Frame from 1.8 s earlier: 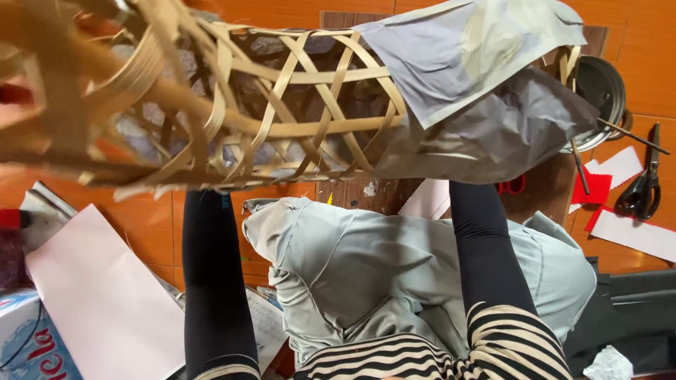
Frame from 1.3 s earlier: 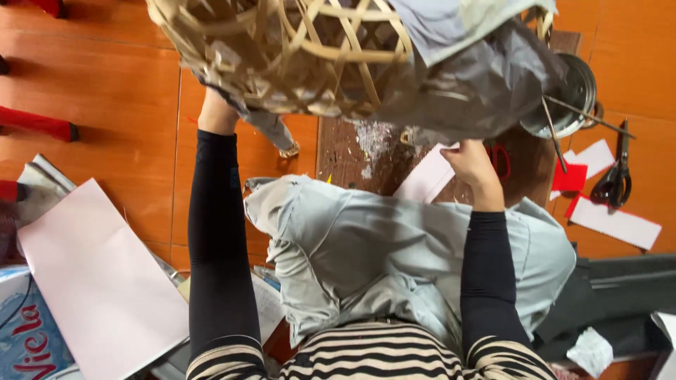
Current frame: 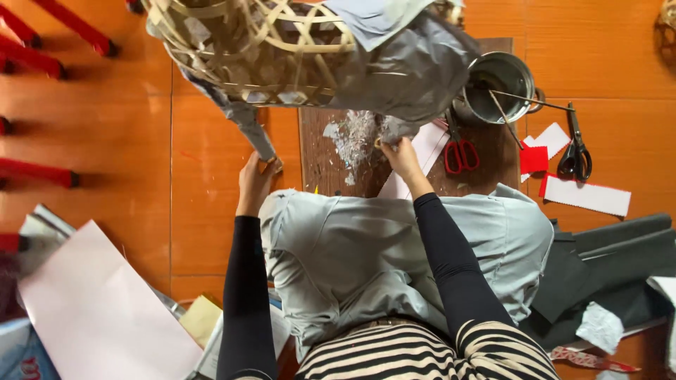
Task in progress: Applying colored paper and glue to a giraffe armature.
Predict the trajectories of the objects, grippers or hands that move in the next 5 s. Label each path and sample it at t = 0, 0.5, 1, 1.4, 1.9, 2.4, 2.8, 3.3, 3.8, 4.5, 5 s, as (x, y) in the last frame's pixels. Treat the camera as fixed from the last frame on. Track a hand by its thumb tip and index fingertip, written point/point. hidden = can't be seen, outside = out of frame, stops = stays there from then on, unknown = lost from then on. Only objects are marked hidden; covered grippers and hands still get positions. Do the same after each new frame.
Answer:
bamboo giraffe armature with grey paper: (338, 58) (298, 20) (305, 54) (305, 54) (305, 54) (305, 54) (305, 54) (305, 54) (305, 54) (324, 80) (384, 106)
black paper sheet: (558, 280) (558, 280) (558, 280) (546, 277) (582, 254) (388, 198) (375, 192) (370, 185) (364, 183) (347, 197) (363, 192)
left hand: (276, 161)/(270, 153) (309, 220)/(302, 204) (372, 285)/(377, 271) (373, 244)/(380, 235) (395, 244)/(403, 234) (359, 189)/(361, 206) (351, 186)/(362, 190) (349, 177)/(363, 182) (341, 184)/(348, 180) (325, 193)/(341, 194) (332, 191)/(348, 191)
right hand: (381, 146)/(388, 136) (331, 152)/(333, 138) (501, 212)/(504, 206) (515, 279)/(531, 286) (539, 242)/(542, 246) (419, 183)/(425, 188) (329, 326)/(323, 312) (328, 286)/(320, 276) (354, 229)/(346, 227) (366, 179)/(367, 156) (401, 183)/(401, 181)

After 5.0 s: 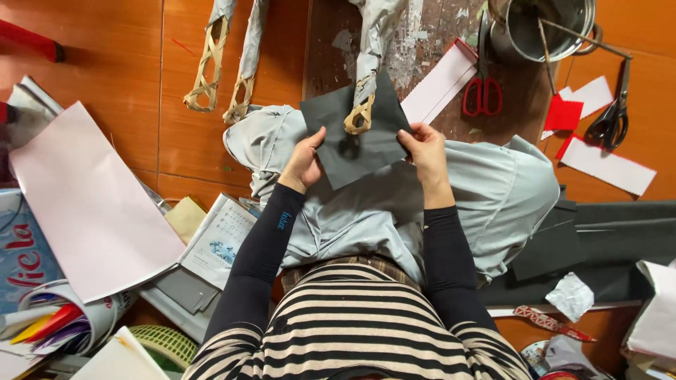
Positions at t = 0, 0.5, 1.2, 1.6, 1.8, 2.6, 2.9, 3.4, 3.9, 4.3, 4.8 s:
bamboo giraffe armature with grey paper: (375, 16) (375, 16) (375, 16) (375, 16) (375, 16) (375, 16) (375, 16) (375, 16) (375, 16) outside outside
black paper sheet: (354, 135) (354, 120) (330, 131) (327, 144) (335, 147) (384, 134) (401, 137) (385, 135) (381, 138) (376, 139) (391, 150)
red paper strip with white back: (606, 166) (606, 166) (606, 166) (606, 166) (606, 166) (606, 166) (606, 166) (606, 166) (606, 166) (606, 166) (624, 187)
left hand: (322, 128)/(339, 131) (320, 122)/(349, 129) (347, 122)/(351, 118) (342, 99)/(335, 88) (353, 106)/(353, 86) (386, 112)/(385, 98) (392, 109)/(390, 101) (366, 93)/(393, 104) (348, 88)/(385, 96) (343, 92)/(364, 108) (319, 95)/(349, 107)
right hand: (399, 133)/(400, 131) (365, 158)/(364, 143) (360, 113)/(365, 112) (347, 106)/(353, 100) (358, 99)/(362, 99) (439, 161)/(439, 157) (369, 157)/(376, 137) (382, 87)/(421, 63) (349, 72)/(387, 35) (369, 52)/(402, 15) (561, 166)/(560, 167)

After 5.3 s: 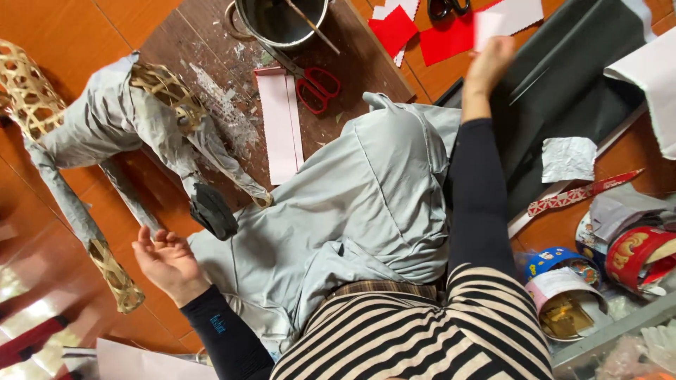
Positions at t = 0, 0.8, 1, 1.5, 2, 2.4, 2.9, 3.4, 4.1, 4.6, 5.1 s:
red paper strip with white back: (486, 30) (334, 219) (387, 224) (351, 211) (361, 55) (412, 42) (361, 53) (266, 149) (266, 125) (247, 142) (222, 163)
left hand: (133, 242)/(146, 230) (304, 178)/(335, 162) (329, 176)/(337, 166) (338, 209)/(349, 202) (360, 233)/(368, 240) (363, 223)/(371, 232) (331, 200)/(343, 197) (206, 194)/(223, 173) (223, 166)/(229, 165) (231, 162)/(228, 162) (223, 168)/(222, 160)
right hand: (491, 36)/(490, 40) (409, 292)/(409, 300) (451, 292)/(451, 296) (355, 193)/(362, 187) outside outside (293, 39)/(271, 8) (240, 171)/(211, 168) (261, 142)/(261, 137) (239, 151)/(238, 147) (226, 160)/(225, 160)

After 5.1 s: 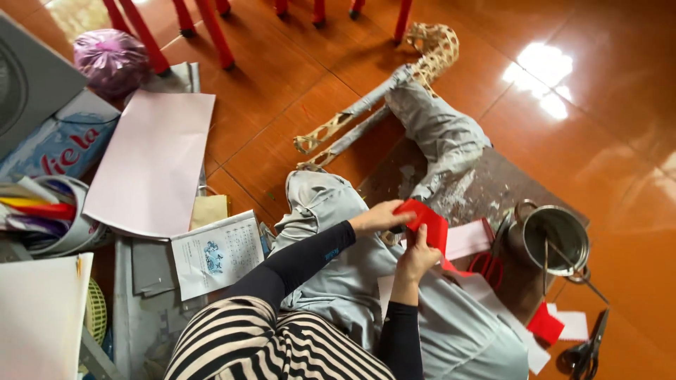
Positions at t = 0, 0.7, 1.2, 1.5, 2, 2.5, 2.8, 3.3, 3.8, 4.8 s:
bamboo giraffe armature with grey paper: (435, 121) (435, 121) (436, 134) (439, 137) (442, 143) (457, 155) (461, 168) (457, 183) (468, 191) (459, 189)
red paper strip with white back: (431, 227) (418, 215) (412, 228) (407, 227) (401, 137) (482, 260) (497, 253) (493, 259) (421, 193) (465, 249)
left hand: (410, 217)/(409, 211) (418, 222)/(413, 211) (413, 220)/(417, 216) (403, 223)/(398, 196) (425, 155)/(428, 126) (450, 237)/(464, 220) (432, 236)/(431, 225) (423, 247)/(424, 231) (428, 174)/(424, 145) (440, 233)/(438, 217)
right hand: (425, 225)/(422, 222) (433, 225)/(428, 219) (423, 207)/(411, 209) (424, 211)/(412, 204) (411, 215)/(438, 208) (437, 245)/(432, 244) (439, 238)/(435, 235) (422, 225)/(417, 230) (432, 224)/(444, 222) (505, 299)/(533, 310)

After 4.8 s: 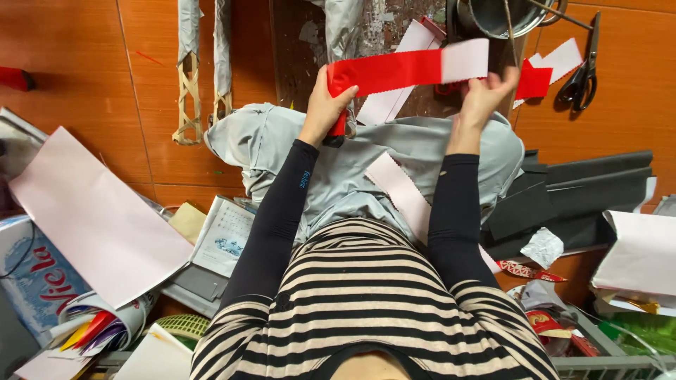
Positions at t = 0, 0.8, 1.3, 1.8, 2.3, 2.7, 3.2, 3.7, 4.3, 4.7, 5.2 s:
bamboo giraffe armature with grey paper: (333, 11) outside outside outside outside outside outside outside outside outside outside
red paper strip with white back: (396, 70) (334, 85) (365, 30) (367, 77) (379, 72) (342, 88) (341, 93) (371, 39) (362, 52) (354, 70) (352, 77)
left hand: (355, 88)/(341, 67) (353, 96)/(315, 53) (381, 53)/(376, 11) (354, 84)/(354, 72) (357, 85)/(345, 63) (359, 112)/(321, 59) (331, 7)/outside (353, 68)/(330, 42) (359, 82)/(322, 51) (354, 87)/(324, 54) (359, 134)/(344, 108)
right hand: (472, 77)/(505, 65) (334, 58)/(329, 58) (366, 62)/(361, 57) (404, 74)/(405, 61) (364, 74)/(367, 60) (338, 46)/(341, 59) (329, 66)/(360, 37) (377, 39)/(363, 56) (371, 25)/(380, 21) (365, 26)/(414, 1) (351, 20)/outside

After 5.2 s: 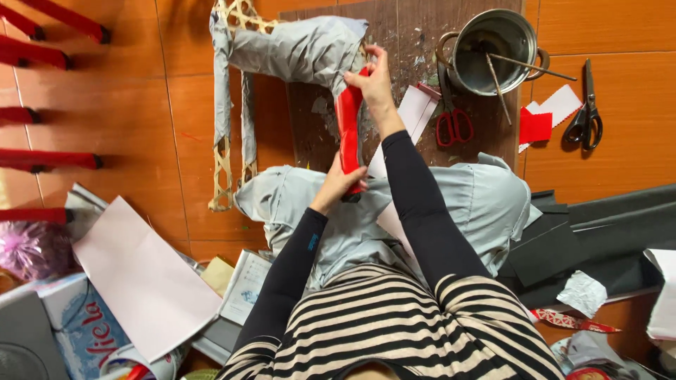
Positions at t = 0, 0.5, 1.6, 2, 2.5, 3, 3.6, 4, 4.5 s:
bamboo giraffe armature with grey paper: (301, 51) (293, 49) (306, 28) (337, 8) (364, 36) stops
red paper strip with white back: (349, 116) (342, 112) (401, 56) stops
second black paper sheet: (547, 255) (547, 255) (547, 255) (547, 255) (544, 243) (541, 244) (579, 224) (396, 213) (382, 198)
left hand: (363, 165)/(349, 144) (356, 147)/(353, 142) (247, 147)/(246, 136) (270, 148)/(268, 134) (309, 184)/(315, 176) (316, 187)/(321, 178) (323, 195)/(327, 187) (383, 212)/(384, 189) (371, 198)/(370, 187)
right hand: (346, 71)/(366, 43) (330, 67)/(373, 37) (401, 97)/(401, 81) (528, 153)/(522, 153) (513, 228)/(525, 237) (511, 229)/(515, 230) (549, 218)/(545, 226) (399, 194)/(394, 191) (376, 189)/(380, 189)

